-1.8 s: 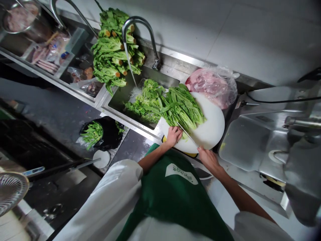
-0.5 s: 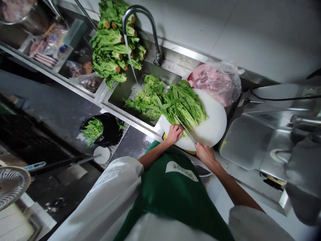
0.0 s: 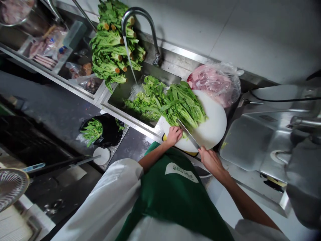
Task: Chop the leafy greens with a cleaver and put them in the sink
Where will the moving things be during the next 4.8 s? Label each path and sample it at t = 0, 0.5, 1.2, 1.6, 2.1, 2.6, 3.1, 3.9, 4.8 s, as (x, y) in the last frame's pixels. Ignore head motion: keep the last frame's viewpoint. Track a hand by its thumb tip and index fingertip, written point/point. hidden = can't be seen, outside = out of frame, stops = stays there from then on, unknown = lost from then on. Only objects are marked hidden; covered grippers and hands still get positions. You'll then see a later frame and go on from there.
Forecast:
steel cleaver: (189, 135) (190, 137) (216, 144) (208, 137) (210, 138) (208, 138) (219, 136) (211, 117) (211, 132)
left hand: (183, 132)/(183, 131) (182, 132)/(183, 131) (194, 120)/(194, 120) (195, 120)/(193, 122) (193, 118)/(191, 121) (191, 117)/(190, 121) (203, 107)/(202, 107) (204, 115)/(203, 115) (204, 120)/(204, 120)
right hand: (197, 148)/(199, 150) (198, 150)/(200, 152) (221, 162)/(221, 166) (218, 157)/(219, 159) (218, 155)/(220, 157) (217, 156)/(218, 158) (226, 156)/(226, 159) (219, 129)/(220, 133) (218, 146)/(217, 149)

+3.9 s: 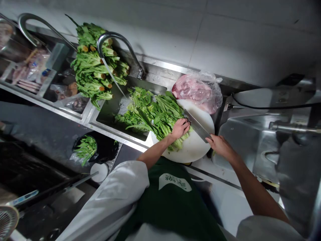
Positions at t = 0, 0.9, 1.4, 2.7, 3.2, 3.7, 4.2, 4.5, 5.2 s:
steel cleaver: (197, 127) (200, 141) (202, 140) (194, 135) (195, 137) (193, 133) (195, 137) (194, 138) (203, 127)
left hand: (189, 126)/(190, 125) (191, 131)/(191, 130) (189, 133)/(190, 130) (187, 130)/(188, 130) (186, 131)/(186, 130) (186, 131)/(186, 131) (185, 131)/(185, 132) (184, 131)/(185, 132) (194, 123)/(192, 124)
right hand: (206, 138)/(208, 141) (208, 156)/(208, 158) (208, 154)/(208, 156) (204, 150)/(205, 152) (203, 150)/(204, 151) (202, 149)/(203, 151) (202, 151)/(203, 153) (204, 151)/(205, 154) (212, 143)/(212, 144)

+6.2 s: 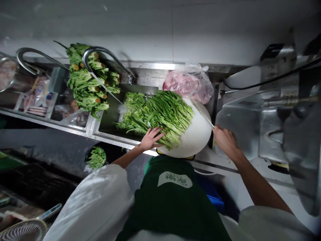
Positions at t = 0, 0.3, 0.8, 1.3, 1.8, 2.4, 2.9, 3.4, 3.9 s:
steel cleaver: (203, 114) (187, 119) (209, 129) (204, 132) (201, 129) (210, 132) (197, 127) stops
bunch of long leafy greens: (170, 117) (166, 117) (174, 112) (173, 124) (174, 125) (176, 128) (172, 129) stops
left hand: (163, 142)/(166, 133) (164, 131)/(170, 118) (175, 125)/(188, 112) (181, 135)/(184, 112) (183, 137)/(183, 115) (196, 106)/(194, 108) (176, 112)/(175, 115) (174, 107)/(172, 108) (164, 116)/(164, 116)
right hand: (215, 131)/(215, 131) (201, 134)/(199, 130) (212, 147)/(213, 150) (206, 148)/(206, 150) (205, 145)/(205, 147) (210, 149)/(209, 151) (201, 145)/(200, 146) stops

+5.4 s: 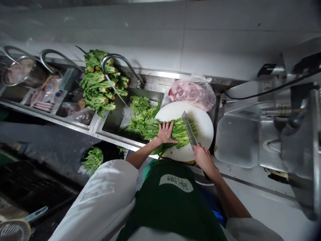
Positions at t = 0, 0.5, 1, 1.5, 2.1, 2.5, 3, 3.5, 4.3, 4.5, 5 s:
steel cleaver: (189, 130) (184, 123) (173, 126) (174, 131) (165, 135) (163, 131) (170, 129) (160, 137) (160, 133) stops
bunch of long leafy greens: (172, 133) (172, 132) (174, 132) (174, 133) (175, 133) (178, 131) (181, 131) stops
left hand: (178, 142)/(173, 122) (174, 135)/(169, 118) (172, 146)/(165, 126) (170, 149)/(164, 128) (162, 152)/(156, 129) (163, 147)/(158, 133) (161, 150)/(153, 130) (164, 154)/(155, 135) (169, 155)/(158, 139) (167, 152)/(159, 140) (166, 153)/(164, 149)
right hand: (195, 147)/(195, 149) (190, 139)/(191, 140) (178, 143)/(179, 144) (180, 145)/(181, 146) (172, 153)/(174, 153) (170, 147)/(172, 146) (175, 148)/(179, 149) (168, 153)/(170, 152) (168, 147)/(170, 147) stops

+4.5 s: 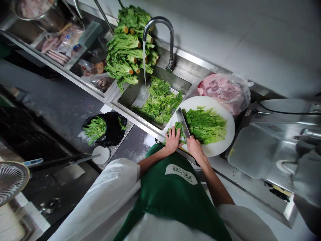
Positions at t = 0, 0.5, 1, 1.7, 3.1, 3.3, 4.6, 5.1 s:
steel cleaver: (183, 123) (183, 123) (185, 127) (179, 126) (180, 125) (207, 127) (202, 128) (188, 104)
bunch of long leafy greens: (205, 125) (205, 125) (205, 125) (205, 125) (205, 125) (205, 125) (190, 114) (163, 102)
handful of leaf tips: (177, 132) (178, 133) (179, 134) (172, 132) (72, 126) hidden hidden hidden
left hand: (182, 142)/(179, 128) (182, 143)/(180, 139) (181, 138)/(181, 137) (172, 131)/(172, 128) (78, 118)/(72, 122) (140, 108)/(138, 105) (196, 131)/(198, 119) (174, 134)/(172, 125)
right hand: (188, 139)/(189, 140) (189, 139)/(190, 140) (191, 143)/(192, 144) (187, 145)/(188, 146) (185, 140)/(188, 142) (204, 147)/(207, 149) (194, 142)/(197, 139) (189, 121)/(187, 120)

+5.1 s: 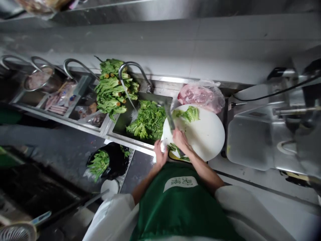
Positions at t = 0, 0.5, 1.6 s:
steel cleaver: (170, 117) (211, 130) (194, 123)
left hand: (166, 148)/(162, 140) (160, 132)/(160, 133) (135, 129)/(133, 126)
right hand: (175, 132)/(174, 131) (216, 147)/(216, 147) (194, 139)/(198, 140)

